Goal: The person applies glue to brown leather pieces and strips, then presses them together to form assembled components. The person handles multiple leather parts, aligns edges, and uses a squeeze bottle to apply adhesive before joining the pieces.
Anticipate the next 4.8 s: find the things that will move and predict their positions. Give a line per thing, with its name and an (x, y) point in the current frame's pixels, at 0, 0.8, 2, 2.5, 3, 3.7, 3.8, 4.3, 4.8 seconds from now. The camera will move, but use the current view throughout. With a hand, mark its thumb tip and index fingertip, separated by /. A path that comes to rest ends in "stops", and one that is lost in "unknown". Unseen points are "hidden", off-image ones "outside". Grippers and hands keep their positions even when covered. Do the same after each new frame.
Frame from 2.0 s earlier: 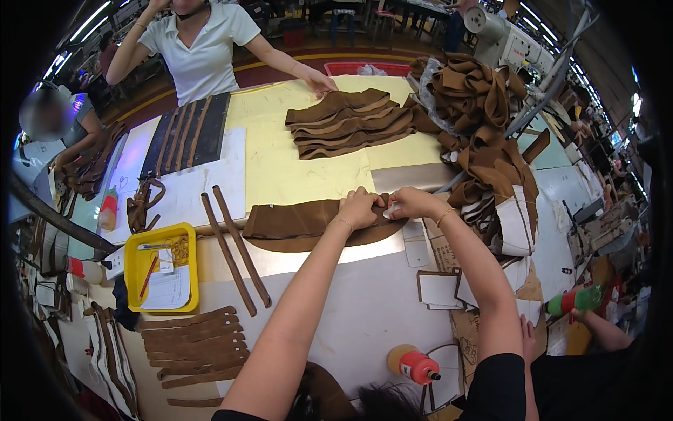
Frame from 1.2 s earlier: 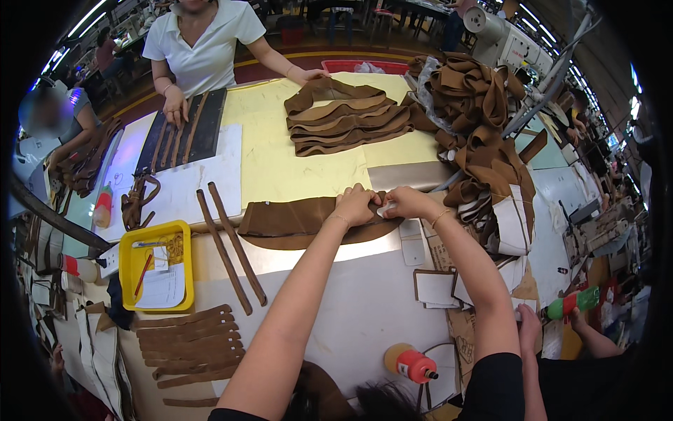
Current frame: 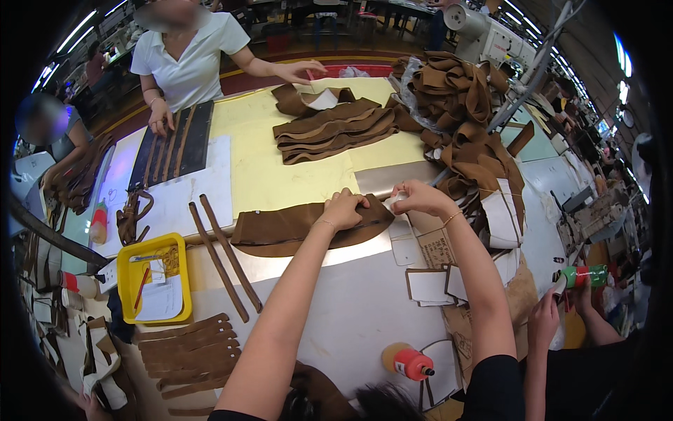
small white cloth: (394, 201) (426, 346) outside outside outside outside stops
left hand: (361, 219)/(366, 207) (400, 351)/(417, 317) outside outside outside outside outside outside outside
right hand: (391, 208)/(393, 205) (439, 340)/(430, 323) outside outside outside outside outside stops

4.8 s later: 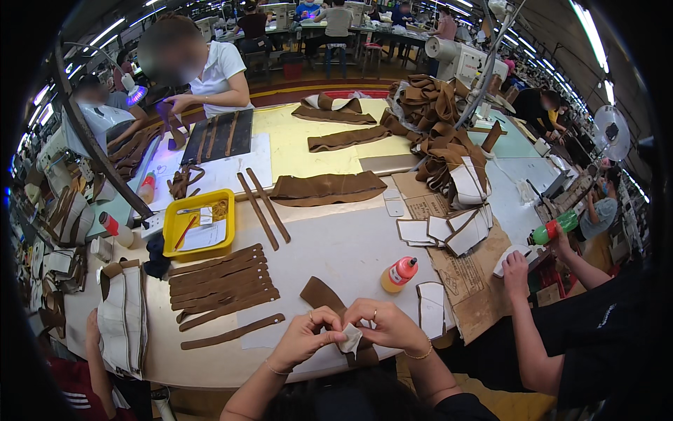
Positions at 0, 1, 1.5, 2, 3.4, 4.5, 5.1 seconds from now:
small white cloth: (350, 338) (354, 359) (339, 320) (331, 323) (330, 320) (316, 317) (315, 312)
left hand: (344, 335)/(340, 332) (348, 352)/(345, 348) (324, 318)/(326, 309) (328, 327)/(321, 316) (333, 330)/(328, 323) (310, 312)/(316, 322) (312, 314)/(315, 322)
right hand: (353, 331)/(350, 325) (360, 347)/(360, 342) (357, 325)/(354, 318) (353, 327)/(345, 318) (338, 320)/(336, 322) (322, 319)/(323, 313) (324, 318)/(324, 314)

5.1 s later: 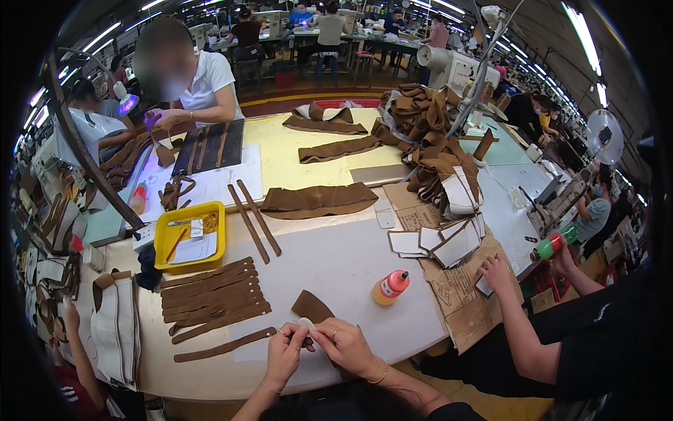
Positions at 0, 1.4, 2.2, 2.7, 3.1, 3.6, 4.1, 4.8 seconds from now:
small white cloth: (306, 326) (310, 333) (316, 334) (327, 348) (327, 344) (332, 351) (317, 343) (83, 277)
left hand: (304, 328)/(306, 336) (313, 345)/(311, 351) (313, 344)/(306, 348) (321, 360)/(320, 363) (326, 353)/(323, 354) (327, 358)/(324, 361) (300, 332)/(325, 343) (90, 289)/(92, 285)
right hand: (315, 332)/(315, 328) (313, 337)/(315, 332) (317, 335)/(325, 332) (326, 349)/(328, 342) (325, 345)/(327, 336) (330, 352)/(330, 346) (333, 349)/(311, 349) (307, 354)/(297, 352)

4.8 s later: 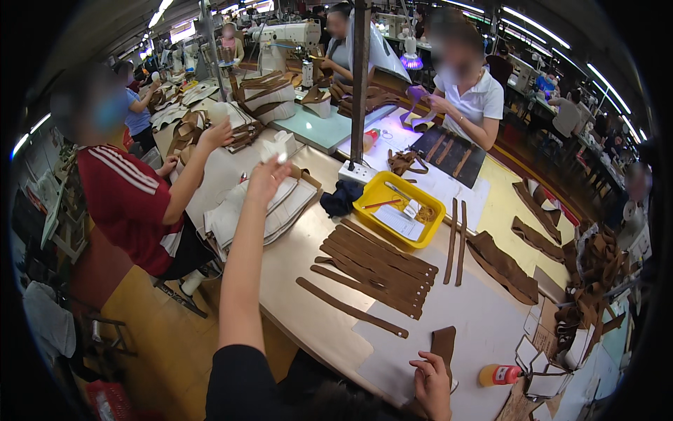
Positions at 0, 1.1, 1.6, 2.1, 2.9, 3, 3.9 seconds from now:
curved brown leather piece: (443, 348) (443, 348) (438, 371) (443, 372) (464, 355) (466, 361) (473, 374)
red-topped glue squeeze bottle: (500, 375) (500, 375) (502, 377) (518, 360) (554, 372) (558, 370) (553, 361)
left hand: (278, 161)/(280, 160) (419, 350)/(420, 357) (427, 371)/(427, 377) (446, 373)/(445, 373) (465, 375)/(470, 341) (465, 380)/(472, 347) (462, 400)/(478, 368)
right hand: (418, 371)/(415, 364) (485, 398)/(476, 394) (507, 383)/(495, 364) (528, 362)/(518, 347) (555, 395)/(553, 352) (555, 397)/(554, 351) (539, 383)/(552, 340)

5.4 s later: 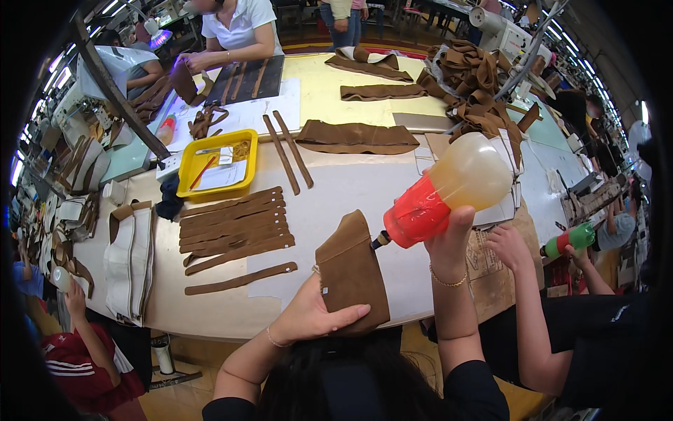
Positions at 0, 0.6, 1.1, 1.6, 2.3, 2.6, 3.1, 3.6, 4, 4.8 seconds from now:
curved brown leather piece: (352, 276) (345, 268) (342, 268) (337, 263) (348, 276) (348, 274) (352, 265) (352, 225) (358, 213) (350, 263)
red-topped glue squeeze bottle: (447, 194) (449, 207) (434, 205) (465, 207) (428, 149) (423, 166) (447, 197) (466, 130) (458, 127) (485, 169)
left hand: (368, 308)/(366, 266) (361, 296)/(351, 252) (361, 297)/(348, 250) (355, 283)/(350, 258) (363, 311)/(364, 259) (362, 309)/(363, 256) (365, 282)/(358, 239) (376, 254)/(368, 218) (366, 252)/(360, 205) (360, 307)/(366, 250)
right hand: (469, 217)/(437, 167) (484, 220)/(423, 183) (464, 223)/(418, 174) (514, 216)/(436, 191) (455, 155)/(407, 130) (449, 173)/(403, 151) (491, 198)/(424, 181) (495, 123)/(449, 109) (509, 141)/(473, 118) (523, 185)/(468, 148)

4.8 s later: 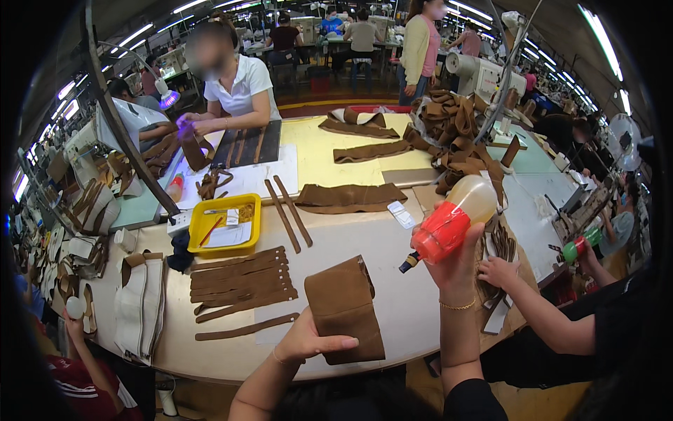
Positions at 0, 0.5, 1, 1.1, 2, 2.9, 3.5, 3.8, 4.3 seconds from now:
red-topped glue squeeze bottle: (453, 219) (432, 220) (427, 240) (428, 238) (431, 248) (452, 248) (452, 231) (435, 221) (434, 246)
left hand: (354, 345)/(357, 298) (353, 350)/(358, 305) (350, 351)/(355, 305) (350, 351)/(354, 305) (352, 347)/(357, 297) (341, 317)/(342, 279) (350, 353)/(356, 296) (351, 356)/(358, 304) (353, 351)/(359, 302)
right hand: (488, 226)/(439, 203) (449, 243)/(418, 202) (441, 261)/(417, 213) (443, 258)/(417, 211) (459, 260)/(412, 224) (487, 249)/(427, 234) (486, 235)/(436, 209) (455, 234)/(422, 197) (455, 265)/(416, 220)

